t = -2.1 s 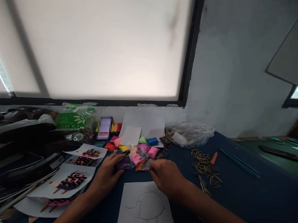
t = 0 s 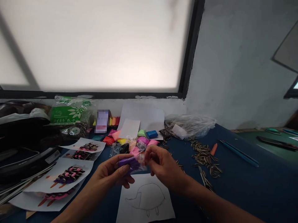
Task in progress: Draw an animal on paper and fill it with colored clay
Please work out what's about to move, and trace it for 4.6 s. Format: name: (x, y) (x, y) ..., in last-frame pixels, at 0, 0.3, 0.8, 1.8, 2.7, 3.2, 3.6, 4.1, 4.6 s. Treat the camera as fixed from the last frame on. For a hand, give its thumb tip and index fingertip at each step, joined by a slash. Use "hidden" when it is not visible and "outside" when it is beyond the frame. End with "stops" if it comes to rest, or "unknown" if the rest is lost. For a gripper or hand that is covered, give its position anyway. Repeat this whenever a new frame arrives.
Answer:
clear bag of purple clay: (131, 164) (130, 166) (128, 167) (127, 178) (116, 200) (108, 212) (109, 215) (107, 216) (107, 217)
black pen: (179, 173) (179, 173) (179, 173) (179, 173) (182, 176) (165, 192) (155, 177) (154, 184) (153, 186)
left hand: (131, 163)/(135, 157) (131, 161)/(135, 160) (135, 167)/(133, 167) (137, 171)/(136, 170) (129, 180)/(130, 180) (126, 189)/(128, 183) (124, 193)/(129, 183) (122, 193)/(129, 183) (120, 195)/(128, 183)
right hand: (144, 159)/(144, 161) (137, 162)/(131, 166) (136, 173)/(131, 175) (137, 178)/(135, 181) (186, 182)/(182, 182) (155, 198)/(149, 180) (143, 178)/(145, 187) (139, 193)/(142, 198) (140, 193)/(143, 199)

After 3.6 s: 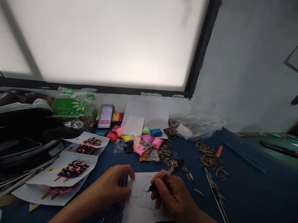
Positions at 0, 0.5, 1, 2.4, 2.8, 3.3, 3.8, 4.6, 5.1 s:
clear bag of purple clay: (113, 212) (111, 213) (111, 214) (112, 214) (112, 214) (112, 214) (112, 213) (130, 169) (135, 172)
black pen: (164, 177) (162, 184) (161, 186) (161, 187) (161, 187) (161, 187) (164, 171) (178, 167) (174, 162)
left hand: (129, 191)/(133, 181) (127, 191)/(133, 181) (125, 192)/(132, 181) (126, 192)/(132, 181) (126, 192)/(133, 181) (126, 192)/(132, 181) (129, 190)/(133, 181) (134, 162)/(134, 159) (142, 176)/(141, 171)
right hand: (151, 177)/(151, 187) (145, 192)/(149, 198) (146, 192)/(148, 198) (147, 192)/(149, 199) (147, 192)/(149, 199) (146, 193)/(149, 199) (154, 172)/(160, 187) (179, 171)/(182, 175) (170, 172)/(172, 183)

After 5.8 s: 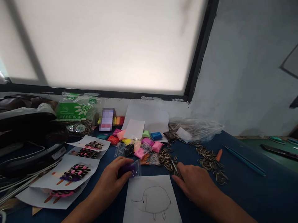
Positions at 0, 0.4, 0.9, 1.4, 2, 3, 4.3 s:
clear bag of purple clay: (130, 168) (130, 167) (130, 167) (130, 167) (130, 167) (131, 167) (133, 159)
black pen: (175, 168) (175, 164) (154, 186) (152, 193) (151, 194) (179, 176) (180, 179)
left hand: (133, 171)/(135, 161) (126, 186)/(134, 181) (120, 211)/(138, 187) (121, 216)/(137, 180) (120, 218)/(135, 181) (129, 168)/(132, 161) (138, 168)/(140, 173)
right hand: (176, 176)/(177, 178) (167, 165)/(174, 175) (140, 187)/(139, 195) (138, 195)/(136, 202) (138, 195)/(135, 203) (174, 180)/(185, 194) (182, 183)/(183, 185)

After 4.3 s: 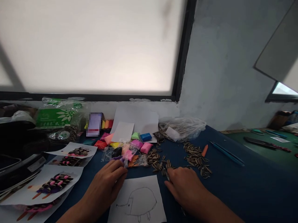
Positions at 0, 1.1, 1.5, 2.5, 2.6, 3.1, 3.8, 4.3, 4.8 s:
black pen: (168, 177) (160, 177) (158, 168) (163, 184) (163, 184) (160, 189) (159, 194) stops
white paper with hedgehog drawing: (137, 200) (138, 200) (139, 194) stops
left hand: (125, 171)/(128, 175) (126, 176)/(122, 184) (125, 175)/(122, 185) (129, 177)/(135, 181) (130, 179)/(138, 183) (134, 206)/(138, 184) (136, 222)/(140, 181) stops
right hand: (169, 181)/(170, 182) (156, 169)/(161, 174) (157, 163)/(154, 167) (143, 184)/(149, 191) (143, 183)/(149, 190) (141, 190)/(147, 194) (142, 194)/(144, 198) stops

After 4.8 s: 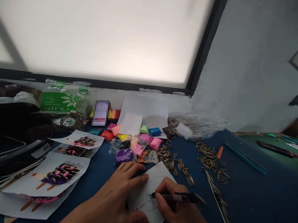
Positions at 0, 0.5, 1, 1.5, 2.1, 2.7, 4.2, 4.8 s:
black pen: (175, 197) (178, 194) (184, 196) (175, 194) (171, 194) (171, 196) (172, 194) (173, 194)
white paper with hedgehog drawing: (150, 193) (150, 193) (150, 194) (149, 201) stops
left hand: outside/(149, 181) outside/(151, 181) (136, 217)/(151, 174) outside/(153, 177) outside/(154, 177) outside/(153, 177) outside/(154, 177) outside/(153, 177)
right hand: (154, 195)/(158, 201) (154, 191)/(161, 199) (160, 189)/(164, 198) (154, 193)/(158, 196) (152, 194)/(154, 197) (153, 195)/(155, 199) (154, 191)/(155, 197) (154, 191)/(155, 196)

